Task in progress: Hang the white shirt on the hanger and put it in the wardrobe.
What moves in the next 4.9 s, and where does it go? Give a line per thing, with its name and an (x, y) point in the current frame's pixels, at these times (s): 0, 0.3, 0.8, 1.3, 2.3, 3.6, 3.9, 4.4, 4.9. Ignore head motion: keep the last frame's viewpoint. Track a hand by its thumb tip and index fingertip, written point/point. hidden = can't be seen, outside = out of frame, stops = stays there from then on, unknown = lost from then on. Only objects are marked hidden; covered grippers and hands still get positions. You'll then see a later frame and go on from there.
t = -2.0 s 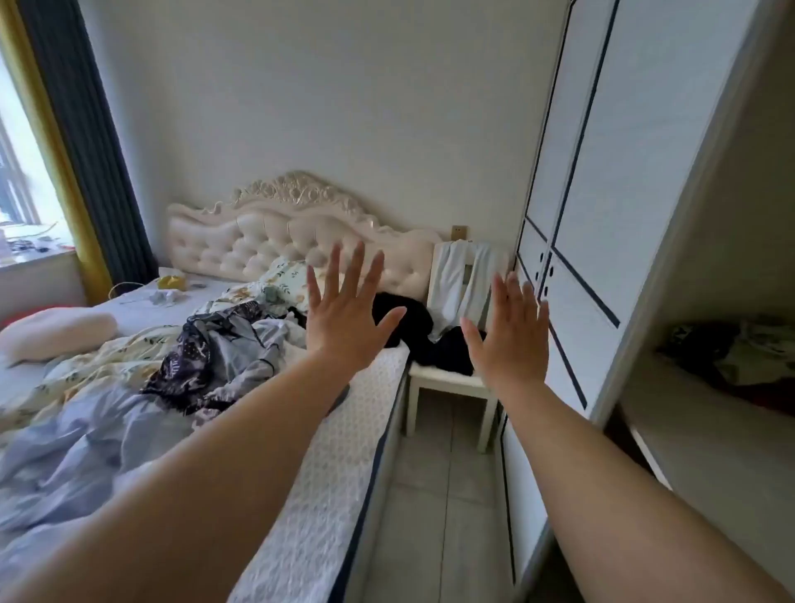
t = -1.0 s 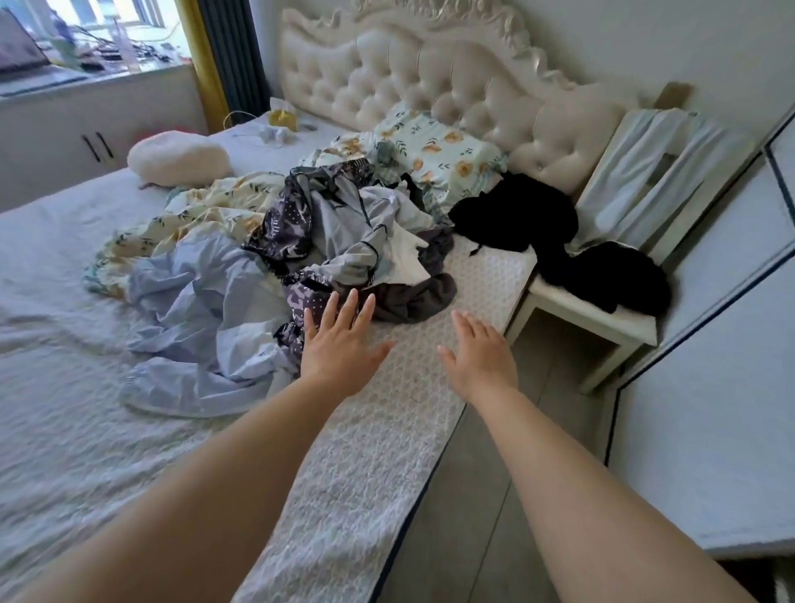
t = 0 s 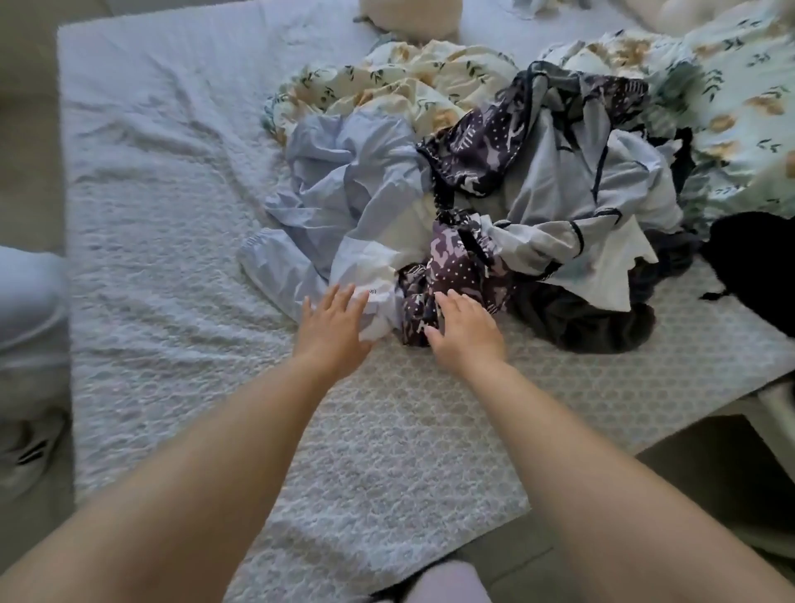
pale lavender-white shirt: (348, 218) (348, 218) (348, 233) (348, 237) (504, 283) outside (734, 409) (734, 410) (784, 435)
left hand: (373, 332)/(364, 280) (363, 319)/(345, 286) (354, 321)/(340, 291) (359, 307)/(330, 277) (519, 230)/(516, 240) outside outside outside outside
right hand: (428, 321)/(439, 286) (399, 317)/(405, 287) (373, 301)/(377, 286) (385, 289)/(382, 292) (694, 207)/(692, 207) outside unknown

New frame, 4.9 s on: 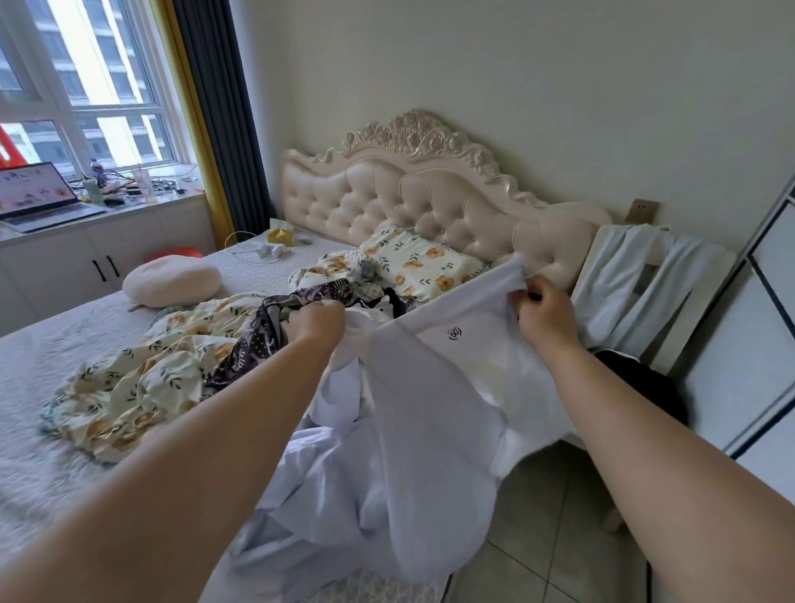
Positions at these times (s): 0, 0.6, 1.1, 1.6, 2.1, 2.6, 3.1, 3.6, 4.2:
pale lavender-white shirt: (410, 441) (424, 456) (415, 472) (360, 502) (369, 473) (388, 482) (368, 476) (414, 500) (391, 515)
left hand: (330, 305)/(330, 311) (422, 380)/(403, 389) (401, 279)/(406, 293) (385, 287)/(367, 312) (359, 314)/(353, 330) (404, 296)/(413, 313) (362, 285)/(370, 312) (367, 330)/(371, 348) (386, 353)/(389, 363)
right hand: (518, 287)/(513, 293) (537, 265)/(532, 273) (510, 437)/(515, 441) (379, 392)/(375, 387) (401, 311)/(407, 323) (429, 322)/(429, 321) (442, 362)/(442, 371) (463, 311)/(467, 329) (392, 423)/(388, 415)

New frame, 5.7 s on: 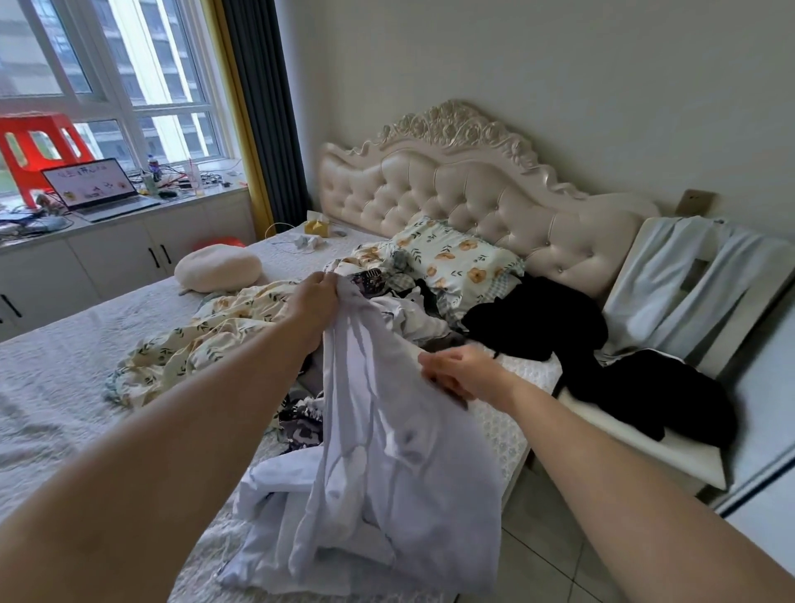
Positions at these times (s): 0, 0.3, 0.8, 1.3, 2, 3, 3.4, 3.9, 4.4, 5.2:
pale lavender-white shirt: (391, 460) (371, 469) (373, 447) (379, 465) (376, 462) (428, 421) (423, 425) (413, 433) (411, 448) (421, 443)
left hand: (330, 272)/(342, 282) (363, 265)/(374, 279) (297, 270)/(310, 283) (334, 296)/(346, 309) (356, 298)/(364, 308) (275, 286)/(279, 282) (290, 294)/(294, 292) (275, 300)/(278, 300) (294, 307)/(300, 306) (316, 325)/(314, 337)
right hand: (415, 353)/(426, 382) (410, 359)/(412, 347) (426, 320)/(429, 334) (412, 334)/(415, 334) (390, 351)/(395, 369) (480, 340)/(510, 346) (513, 353)/(529, 369) (507, 331)/(508, 322) (475, 359)/(502, 376) (559, 303)/(562, 314)

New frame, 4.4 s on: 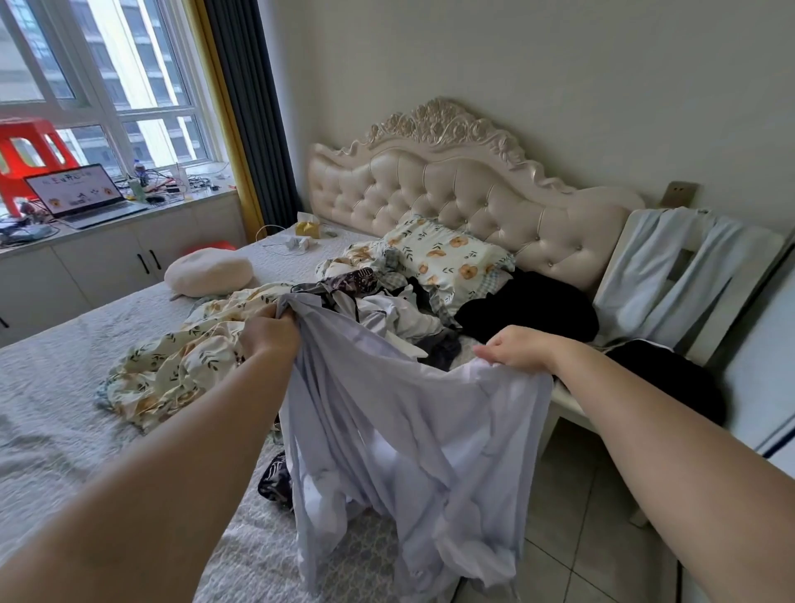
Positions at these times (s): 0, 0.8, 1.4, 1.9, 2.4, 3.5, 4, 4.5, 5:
pale lavender-white shirt: (404, 441) (414, 436) (440, 423) (486, 419) (566, 466) outside hidden hidden hidden
left hand: (284, 305)/(289, 304) (307, 323)/(305, 335) (410, 257)/(417, 277) (470, 243)/(458, 237) (554, 330)/(561, 294) unknown
right hand: (464, 351)/(491, 366) (545, 293)/(549, 305) (456, 296)/(452, 281) (544, 277)/(536, 277) (640, 302)/(625, 306) unknown

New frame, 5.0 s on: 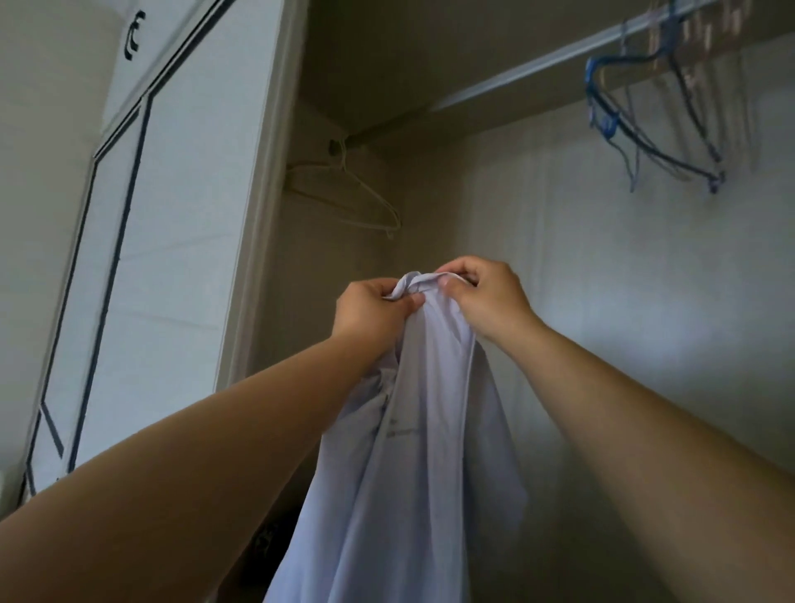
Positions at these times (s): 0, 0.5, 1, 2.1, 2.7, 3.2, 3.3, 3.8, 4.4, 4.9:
pale lavender-white shirt: (410, 448) (438, 366) (493, 306) (517, 271) (451, 299) (445, 380) (446, 402) (440, 508) (434, 556) (430, 570)
light purple wire hanger: (617, 131) (617, 131) (617, 131) (581, 107) (506, 154) (466, 240) (465, 254) (464, 336) (516, 384) (508, 431)
left hand: (419, 291)/(417, 283) (445, 240)/(450, 243) (477, 177)/(479, 184) (498, 171)/(493, 188) (452, 200)/(451, 203) (445, 267)/(451, 272) (442, 280)/(446, 287) (447, 372)/(445, 383) (468, 447)/(454, 463) (450, 415)/(453, 431)
right hand: (440, 275)/(432, 275) (460, 236)/(467, 260) (500, 177)/(492, 165) (619, 48)/(622, 44) (558, 150)/(555, 144) (507, 287)/(499, 285) (505, 306)/(497, 302) (501, 351)/(501, 349) (524, 357)/(513, 355) (530, 403)/(524, 417)

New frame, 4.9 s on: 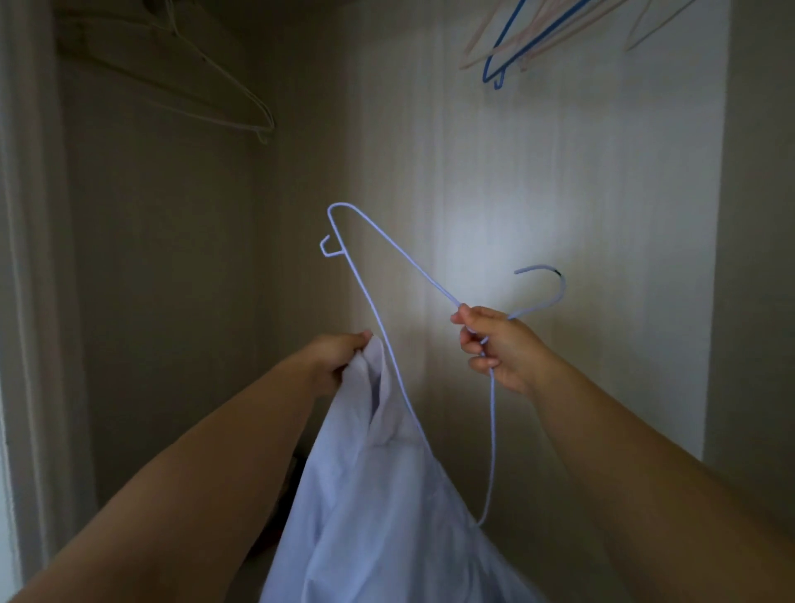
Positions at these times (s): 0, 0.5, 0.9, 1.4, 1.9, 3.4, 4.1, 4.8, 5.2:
pale lavender-white shirt: (373, 497) (335, 450) (341, 453) (359, 449) (381, 462) (345, 490) (328, 485) (341, 479) (356, 447)
light purple wire hanger: (435, 342) (454, 407) (431, 397) (435, 397) (442, 394) (352, 308) (327, 300) (318, 353) (308, 323)
left hand: (370, 338)/(377, 354) (331, 271)/(331, 288) (345, 275)/(334, 291) (333, 289)/(330, 310) (381, 330)/(376, 310) (320, 285)/(318, 307) (291, 280)/(294, 294) (305, 328)/(297, 335) (283, 308)/(287, 322)
right hand: (458, 308)/(454, 323) (461, 370)/(459, 388) (427, 357)/(428, 376) (435, 334)/(434, 351) (425, 334)/(423, 352) (387, 479)/(390, 461) (392, 464)/(405, 479) (405, 337)/(399, 350) (430, 336)/(465, 334)

